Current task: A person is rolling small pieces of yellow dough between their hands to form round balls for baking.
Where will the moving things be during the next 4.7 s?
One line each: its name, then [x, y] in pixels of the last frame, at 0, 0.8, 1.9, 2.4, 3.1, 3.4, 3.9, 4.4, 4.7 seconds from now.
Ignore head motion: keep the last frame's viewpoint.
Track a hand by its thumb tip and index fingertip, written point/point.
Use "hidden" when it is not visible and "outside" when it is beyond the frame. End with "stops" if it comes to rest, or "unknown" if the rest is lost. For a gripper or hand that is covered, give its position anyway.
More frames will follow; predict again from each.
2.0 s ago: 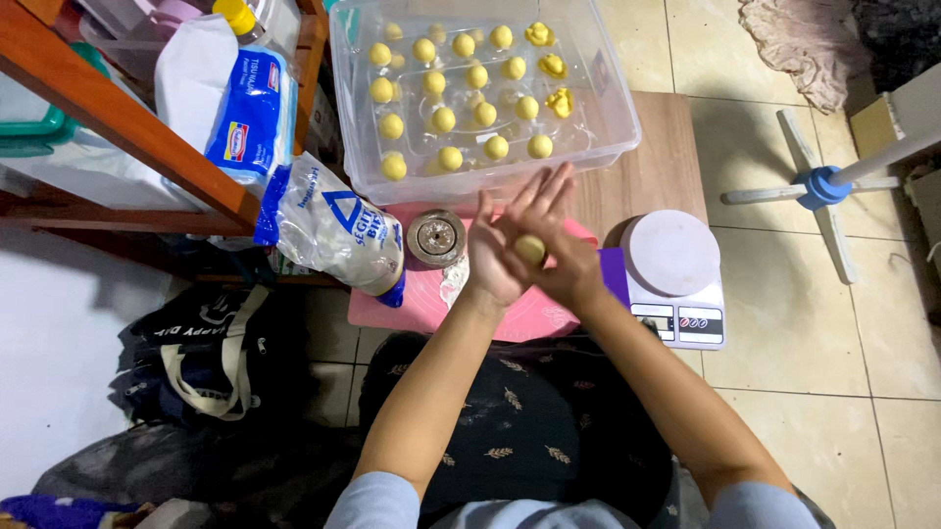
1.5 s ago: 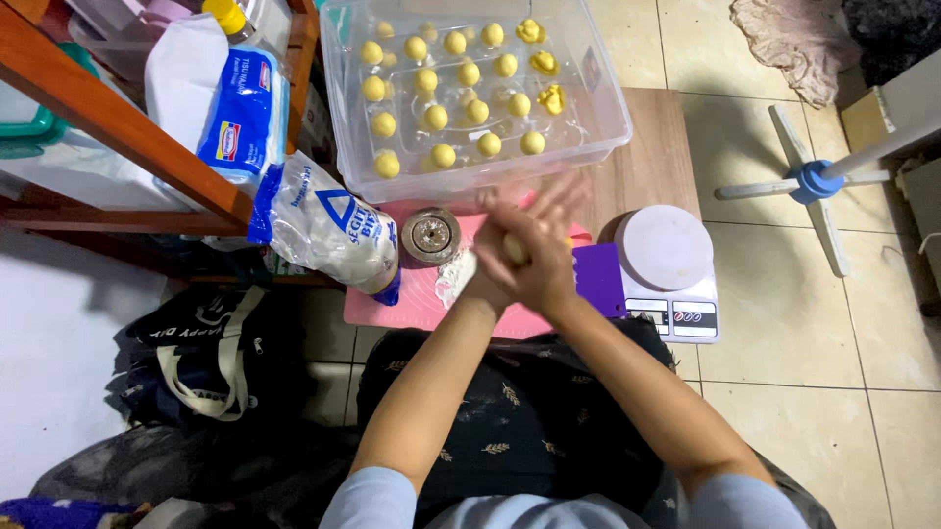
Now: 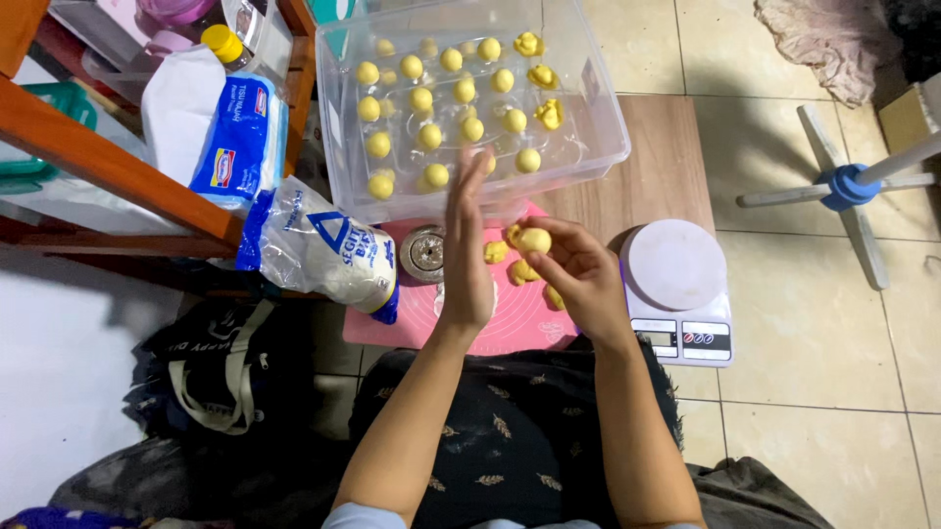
yellow dough ball: [535, 241] [547, 220] [541, 230] [540, 227] [550, 209] [551, 207] [539, 211] [478, 262] [455, 281]
left hand: [475, 205]/[491, 155] [532, 207]/[549, 195] [513, 198]/[549, 201] [532, 209]/[548, 193] [486, 197]/[527, 162] [493, 196]/[540, 184] [493, 212]/[532, 178] [334, 182]/[387, 133] [333, 177]/[392, 134]
right hand: [527, 254]/[532, 213] [551, 224]/[559, 214] [548, 231]/[552, 226] [545, 232]/[558, 214] [543, 226]/[558, 201] [558, 221]/[568, 194] [560, 219]/[565, 200] [464, 292]/[468, 297] [466, 282]/[468, 277]

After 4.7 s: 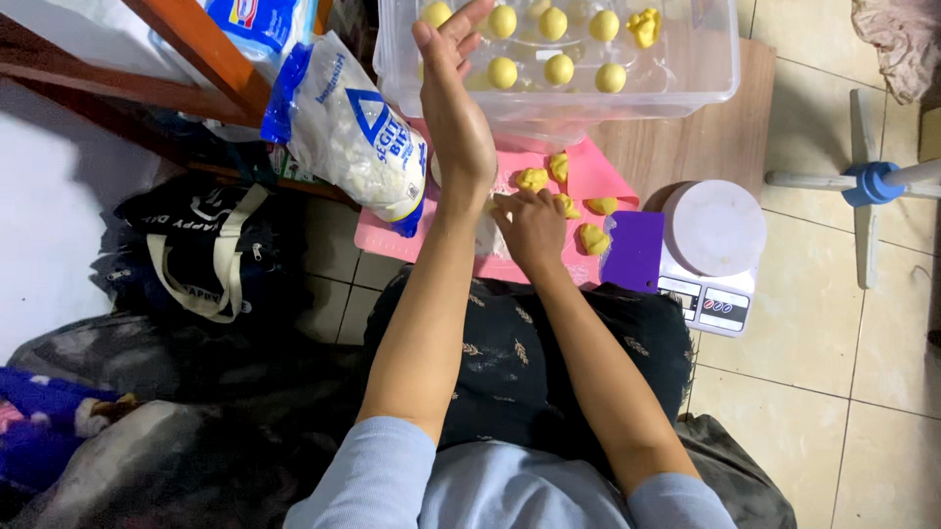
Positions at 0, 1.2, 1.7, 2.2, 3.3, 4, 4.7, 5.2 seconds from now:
yellow dough ball: [493, 207] [669, 74] stops
yellow dough piece: [644, 26] [644, 26] [644, 26] [641, 33] [555, 117] hidden hidden hidden
left hand: [421, 43]/[489, 4] [444, 12]/outside [460, 15]/outside [473, 19]/[527, 6] [538, 64]/[599, 38] [564, 113]/[627, 97] [582, 130]/[658, 141] [547, 110]/[632, 105]
right hand: [495, 210]/[496, 205] [674, 73]/[672, 60] [665, 75]/[670, 62] [632, 39]/[638, 18] [607, 113]/[596, 112] [581, 176]/[582, 163] [598, 167]/[604, 151] [545, 199]/[552, 181]

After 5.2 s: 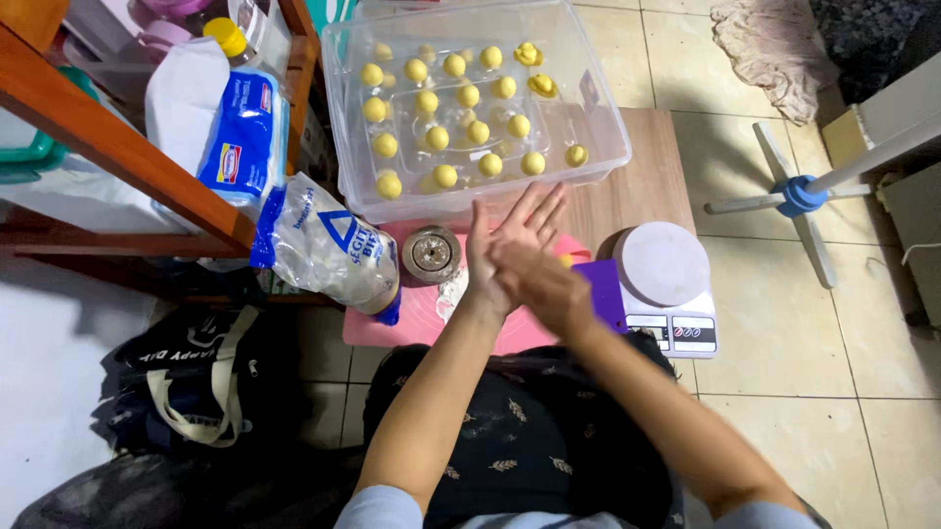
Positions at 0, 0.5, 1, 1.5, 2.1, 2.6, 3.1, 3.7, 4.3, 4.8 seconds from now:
yellow dough piece: hidden hidden hidden hidden hidden [510, 244] [519, 244] [515, 262] [512, 280] [536, 241]
left hand: [481, 195]/[549, 178] [508, 196]/[571, 187] [501, 197]/[564, 184] [464, 197]/[536, 171] [498, 201]/[572, 185] [467, 181]/[541, 159] [491, 180]/[557, 167] [502, 190]/[558, 181] [471, 190]/[536, 164] [486, 196]/[546, 166]
right hand: [493, 266]/[496, 250] [490, 263]/[491, 245] [514, 243]/[515, 226] [510, 231]/[561, 218] [485, 265]/[491, 227] [506, 273]/[514, 222] [527, 252]/[539, 208] [478, 265]/[475, 245] [494, 271]/[505, 250] [493, 239]/[506, 214]

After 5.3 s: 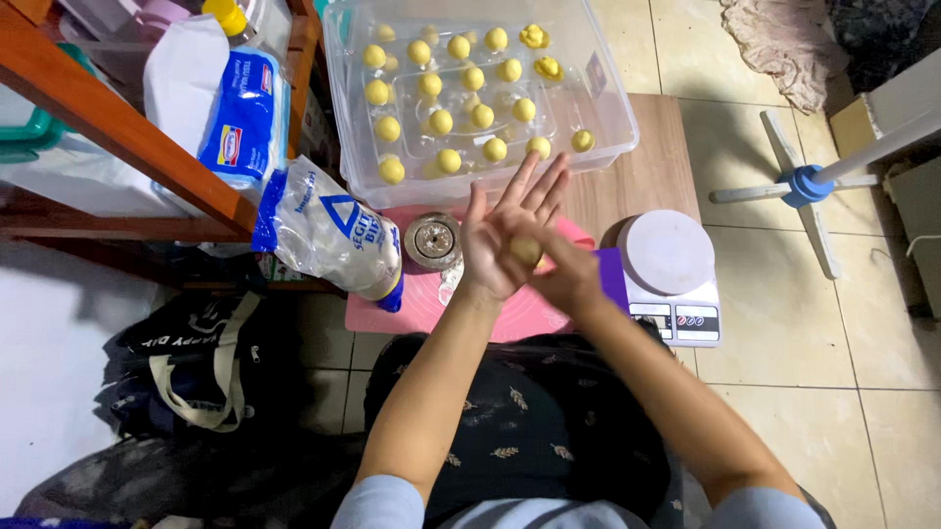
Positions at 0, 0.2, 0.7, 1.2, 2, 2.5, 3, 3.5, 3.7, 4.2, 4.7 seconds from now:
yellow dough piece: [526, 251] [525, 247] [545, 233] [520, 259] [544, 234] [524, 261] [547, 233] [524, 258] [531, 244] [540, 238] [524, 255]
left hand: [474, 179]/[540, 149] [472, 175]/[543, 147] [483, 182]/[559, 161] [480, 178]/[553, 160] [478, 186]/[545, 160] [493, 184]/[557, 167] [478, 190]/[542, 162] [489, 181]/[554, 155] [521, 184]/[587, 175] [495, 185]/[560, 162] [489, 183]/[552, 166]
right hand: [496, 253]/[507, 224] [497, 231]/[552, 190] [508, 238]/[547, 201] [490, 259]/[504, 219] [509, 235]/[532, 193] [490, 262]/[511, 220] [502, 228]/[521, 205] [490, 259]/[502, 226] [492, 261]/[506, 225] [505, 255]/[521, 218] [495, 252]/[512, 215]

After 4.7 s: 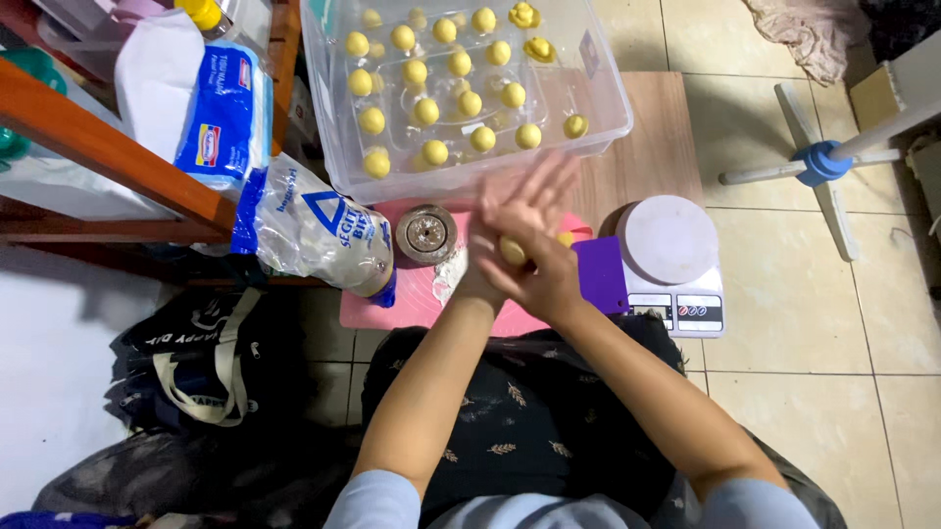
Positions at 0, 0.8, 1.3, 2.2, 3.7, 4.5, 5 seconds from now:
yellow dough piece: [513, 250] [497, 225] [514, 230] [564, 196] [543, 197] stops
left hand: [475, 176]/[541, 156] [455, 159]/[527, 132] [484, 162]/[528, 119] [550, 181]/[568, 180] [537, 175]/[549, 161] [538, 171]/[554, 160] [541, 180]/[554, 163]
right hand: [484, 248]/[498, 209] [578, 178]/[597, 134] [508, 251]/[511, 207] [569, 193]/[568, 168] [572, 194]/[585, 168] [591, 198]/[591, 172] [552, 198]/[562, 188]

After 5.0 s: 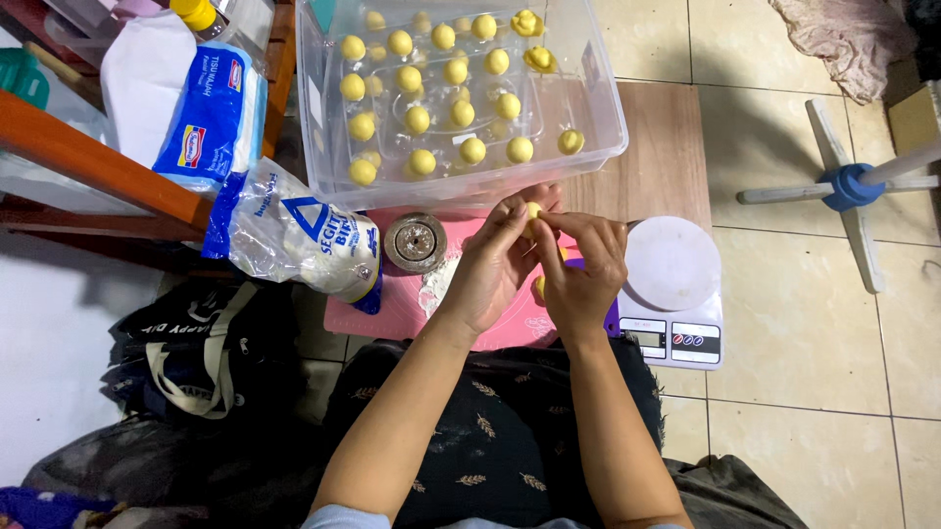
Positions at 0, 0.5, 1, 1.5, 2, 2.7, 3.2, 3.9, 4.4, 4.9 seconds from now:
yellow dough piece: [529, 216] [527, 221] [530, 215] [546, 205] [555, 196] [461, 281] [470, 292] [478, 294] [554, 132] [568, 95]
left hand: [520, 202]/[539, 183] [516, 195]/[541, 186] [521, 203]/[538, 184] [508, 190]/[523, 161] [515, 216]/[532, 158] [310, 166]/[330, 121] [302, 159]/[337, 121] [321, 147]/[368, 103] [318, 133]/[362, 95] [319, 126]/[366, 94]
right hand: [532, 221]/[541, 212] [563, 231]/[562, 203] [532, 220]/[541, 216] [558, 215]/[552, 198] [574, 208]/[577, 189] [461, 277]/[462, 274] [465, 292]/[474, 285] [476, 291]/[479, 284] [563, 132]/[560, 120] [570, 94]/[568, 74]

